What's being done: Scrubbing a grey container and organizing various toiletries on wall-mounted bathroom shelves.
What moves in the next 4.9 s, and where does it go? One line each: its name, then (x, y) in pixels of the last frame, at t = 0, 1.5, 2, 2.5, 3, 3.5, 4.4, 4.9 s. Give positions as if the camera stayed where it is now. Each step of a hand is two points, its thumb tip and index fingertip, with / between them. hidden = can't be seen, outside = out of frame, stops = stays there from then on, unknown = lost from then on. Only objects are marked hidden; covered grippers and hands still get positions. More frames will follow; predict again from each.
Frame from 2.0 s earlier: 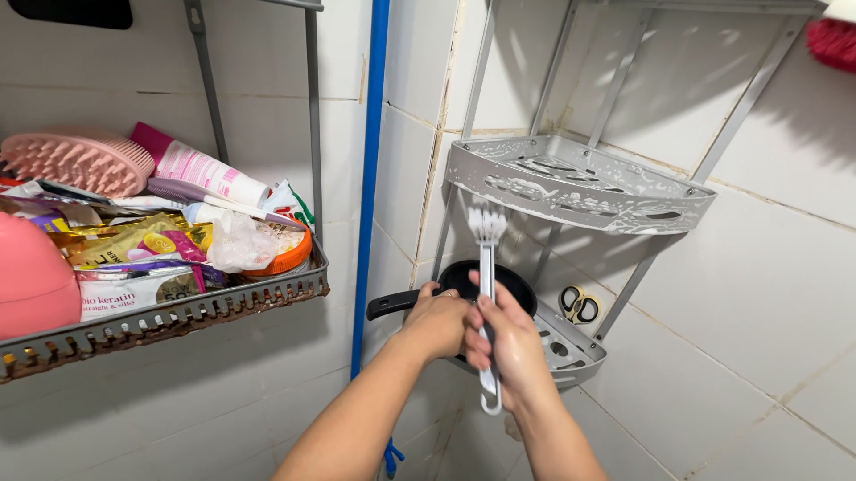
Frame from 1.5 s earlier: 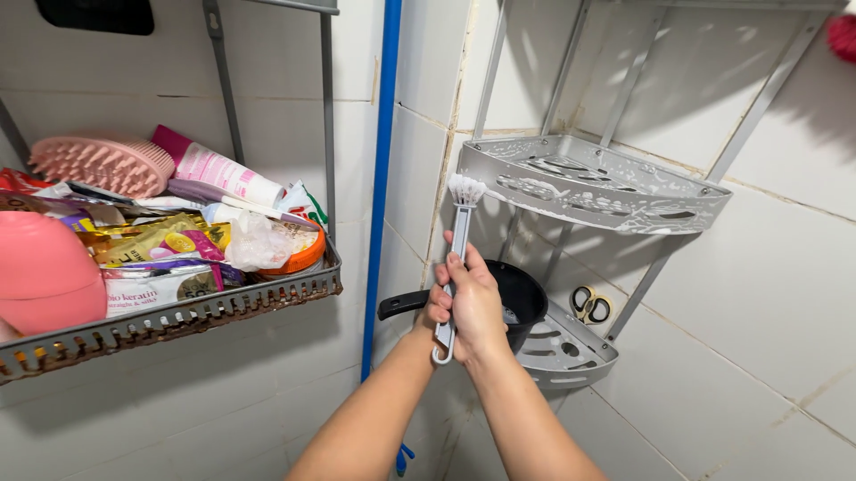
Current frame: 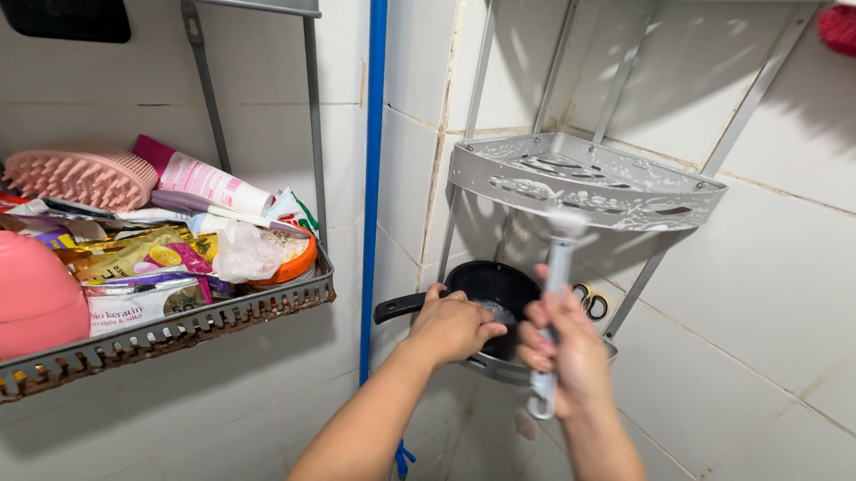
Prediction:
grey scrub brush with white bristles: (555, 294) (649, 287) (701, 315) (649, 285) (676, 283) (595, 233) (482, 180) (440, 179)
left hand: (493, 328)/(486, 328) (498, 322)/(482, 324) (498, 322)/(482, 321) (498, 321)/(481, 319) (488, 320)/(475, 311) (460, 237)/(443, 163) (432, 223)/(437, 181) (419, 224)/(435, 182)
right hand: (553, 298)/(542, 270) (649, 284)/(635, 265) (715, 340)/(709, 305) (639, 310)/(653, 267) (657, 301)/(673, 258) (604, 279)/(591, 223) (506, 225)/(486, 180) (434, 224)/(440, 170)

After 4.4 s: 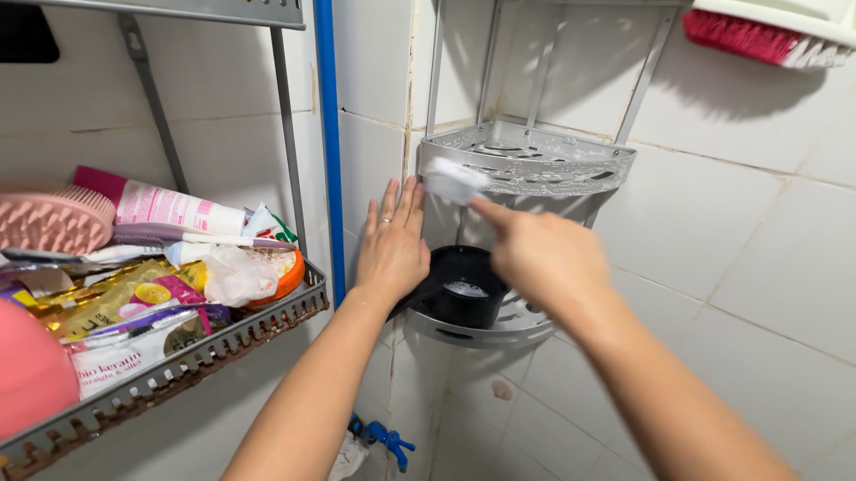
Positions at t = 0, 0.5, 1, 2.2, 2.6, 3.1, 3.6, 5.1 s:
grey scrub brush with white bristles: (479, 203) (440, 207) (433, 166) (571, 151) (510, 143) (522, 161) (552, 163) (535, 132)
left hand: (418, 246)/(415, 206) (406, 249)/(415, 208) (384, 221)/(393, 175) (433, 189)/(450, 125) (430, 182)/(425, 108) (428, 179)/(436, 117) (431, 177)/(437, 118) (441, 137)/(453, 99)
right hand: (510, 240)/(480, 202) (443, 249)/(436, 199) (425, 214)/(436, 166) (610, 164)/(596, 139) (521, 153)/(514, 147) (536, 165)/(529, 155) (560, 165)/(553, 159) (564, 126)/(556, 111)

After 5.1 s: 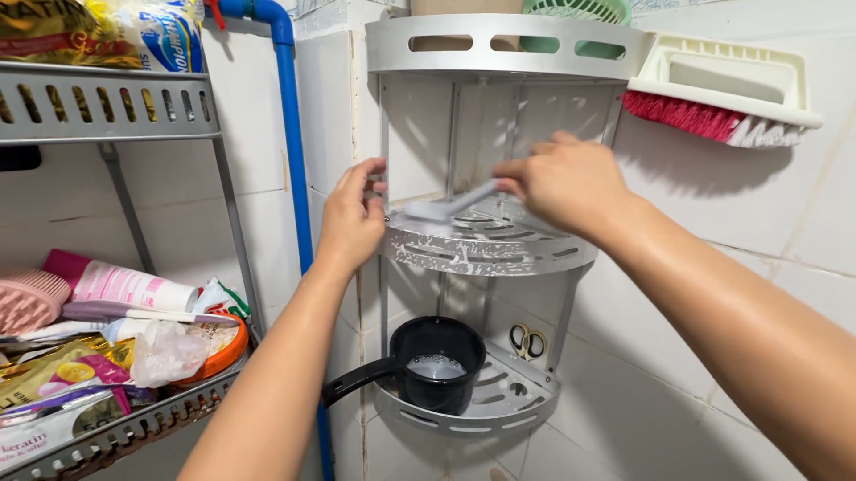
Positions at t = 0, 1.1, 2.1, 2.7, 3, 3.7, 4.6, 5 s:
grey scrub brush with white bristles: (471, 198) (525, 214) (562, 224) (573, 226) (563, 223) (543, 222) (527, 177) (528, 164)
left hand: (370, 198)/(382, 161) (382, 224)/(399, 180) (391, 221)/(404, 194) (394, 220)/(406, 196) (400, 220)/(411, 198) (397, 222)/(410, 200) (404, 224)/(399, 194) (406, 223)/(397, 191)
right hand: (498, 193)/(498, 176) (540, 217)/(562, 213) (583, 218)/(579, 214) (578, 228)/(574, 223) (591, 247)/(576, 218) (567, 229)/(564, 213) (543, 197)/(537, 181) (546, 188)/(542, 176)

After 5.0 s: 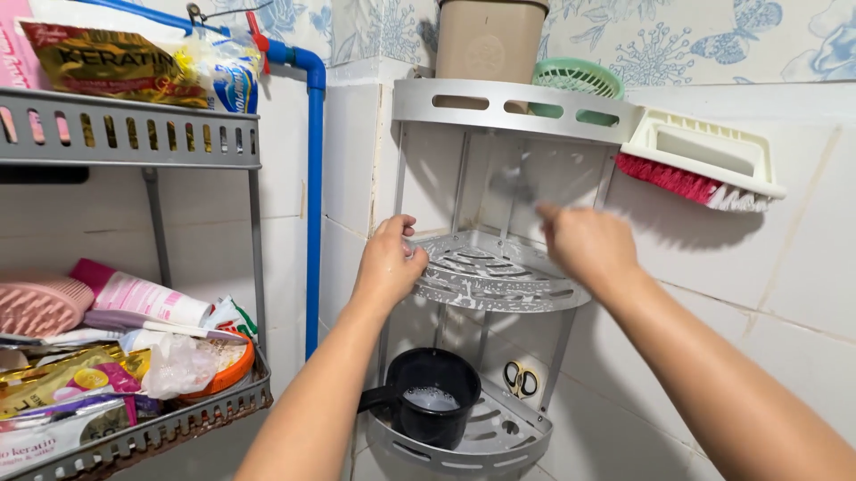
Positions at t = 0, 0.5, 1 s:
grey scrub brush with white bristles: (535, 203) (527, 237) (488, 208)
left hand: (419, 251)/(412, 221) (425, 254)/(413, 222) (422, 248)/(397, 208)
right hand: (551, 226)/(547, 215) (544, 246)/(536, 230) (494, 217)/(491, 212)

